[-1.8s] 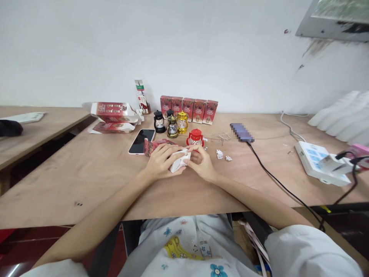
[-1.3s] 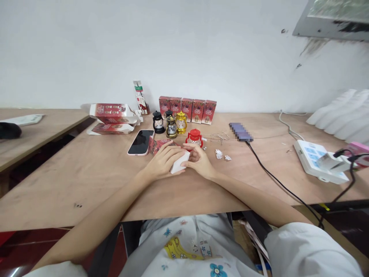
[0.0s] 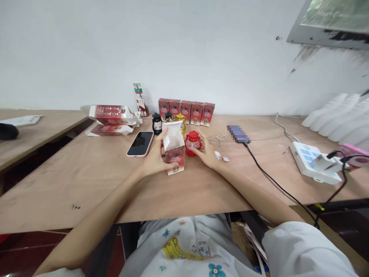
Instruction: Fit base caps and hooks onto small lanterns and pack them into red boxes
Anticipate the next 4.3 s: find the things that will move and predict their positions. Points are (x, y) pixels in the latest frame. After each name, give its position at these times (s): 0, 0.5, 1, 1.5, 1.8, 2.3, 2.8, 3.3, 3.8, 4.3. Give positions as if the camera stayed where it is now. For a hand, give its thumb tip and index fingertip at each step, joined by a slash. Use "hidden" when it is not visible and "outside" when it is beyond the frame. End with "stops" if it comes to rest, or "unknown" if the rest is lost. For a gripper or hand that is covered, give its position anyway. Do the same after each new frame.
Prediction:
red cardboard lantern box: (175, 155) (173, 155) (172, 157) (173, 157) (173, 157) (176, 160) (175, 162) (175, 161) (192, 139) (220, 115)
small red lantern: (193, 143) (196, 135) (185, 136) (175, 137) (176, 145) (178, 152) hidden hidden hidden hidden
left hand: (179, 164)/(168, 129) (181, 167)/(165, 133) (181, 159)/(163, 136) (180, 160)/(163, 137) (179, 161)/(162, 134) (178, 164)/(178, 149) (177, 163)/(178, 146) (179, 164)/(169, 140) (180, 172)/(179, 150) (180, 168)/(179, 152)
right hand: (192, 149)/(198, 129) (204, 130)/(198, 121) unknown

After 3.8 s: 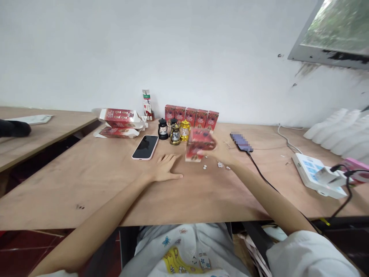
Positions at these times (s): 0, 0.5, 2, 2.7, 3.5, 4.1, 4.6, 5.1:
red cardboard lantern box: (199, 145) (224, 123) (220, 124) stops
small bronze lantern: (175, 134) (175, 134) (170, 146) (169, 151) (176, 157) (183, 160) stops
left hand: (184, 177)/(184, 155) (184, 173)/(183, 157) (179, 152)/(174, 141) (178, 154)/(173, 143) (178, 162)/(179, 151) (184, 165)/(183, 154) stops
right hand: (199, 152)/(200, 135) (221, 123)/(228, 118) (177, 155)/(180, 149) (201, 164)/(197, 165) (193, 158)/(192, 157) (194, 160)/(188, 159) stops

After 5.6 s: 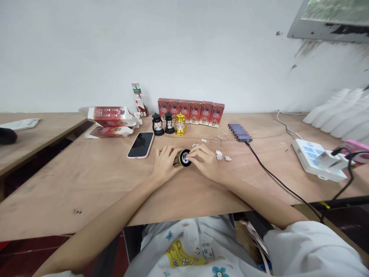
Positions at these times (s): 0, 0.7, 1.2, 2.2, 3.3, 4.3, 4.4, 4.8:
small bronze lantern: (182, 157) (179, 156) (181, 156) (180, 155) (182, 157) (194, 146) (194, 146) (184, 160)
left hand: (184, 162)/(183, 151) (182, 160)/(179, 148) (184, 161)/(181, 150) (182, 160)/(180, 149) (186, 162)/(183, 150) (170, 155)/(155, 135) (173, 156)/(160, 134) (186, 167)/(183, 147)
right hand: (188, 157)/(186, 158) (201, 151)/(200, 153) (198, 147)/(197, 150) (207, 149)/(205, 151) (190, 155)/(188, 156) (194, 154)/(203, 134) (194, 154)/(203, 134) (186, 168)/(192, 147)

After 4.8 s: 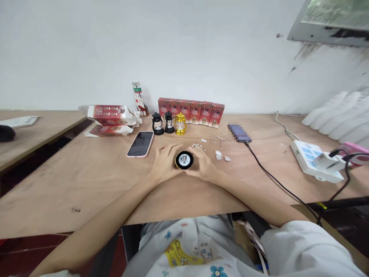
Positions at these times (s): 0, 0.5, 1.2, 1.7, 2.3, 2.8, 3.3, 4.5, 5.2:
white plastic base cap: hidden hidden hidden hidden hidden hidden (210, 149) (186, 157) (184, 159)
right hand: (185, 168)/(191, 147) (200, 147)/(197, 141) (202, 149)/(200, 149) (197, 155)/(193, 156) unknown

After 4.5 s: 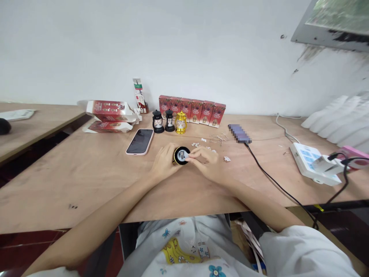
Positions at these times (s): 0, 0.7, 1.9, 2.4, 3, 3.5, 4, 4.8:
left hand: (185, 160)/(182, 151) (185, 161)/(184, 151) (187, 162)/(185, 152) (187, 162)/(183, 151) (187, 162)/(184, 150) (185, 161)/(184, 151) (180, 158)/(178, 148) (178, 156)/(177, 146)
right hand: (189, 158)/(190, 161) (189, 163)/(183, 166) (186, 164)/(187, 166) (189, 161)/(186, 161) (182, 171)/(186, 160) (181, 170)/(185, 160) (220, 140)/(217, 137) (232, 128)/(231, 130)

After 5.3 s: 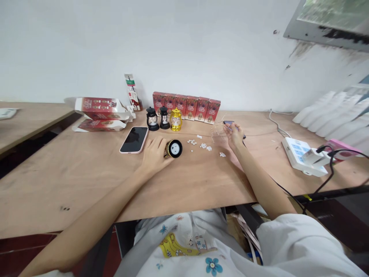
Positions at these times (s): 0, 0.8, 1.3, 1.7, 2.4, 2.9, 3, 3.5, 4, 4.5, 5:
small bronze lantern: (172, 148) (172, 149) (172, 148) (171, 147) (155, 138) (160, 139) (161, 141) (168, 145) stops
white plastic base cap: (175, 148) (174, 149) (175, 148) (174, 147) (152, 130) hidden hidden hidden hidden hidden hidden
thin wire hook: (220, 134) (218, 134) (217, 134) (216, 133) (197, 150) (186, 156) (185, 157) (187, 149) stops
left hand: (174, 153)/(171, 144) (174, 152)/(171, 143) (174, 153)/(170, 143) (173, 152)/(170, 142) (162, 137)/(151, 127) (152, 133)/(148, 136) (153, 133)/(148, 137) (163, 138)/(161, 140) (164, 138)/(163, 141) (163, 139)/(167, 140) (163, 139)/(167, 140)

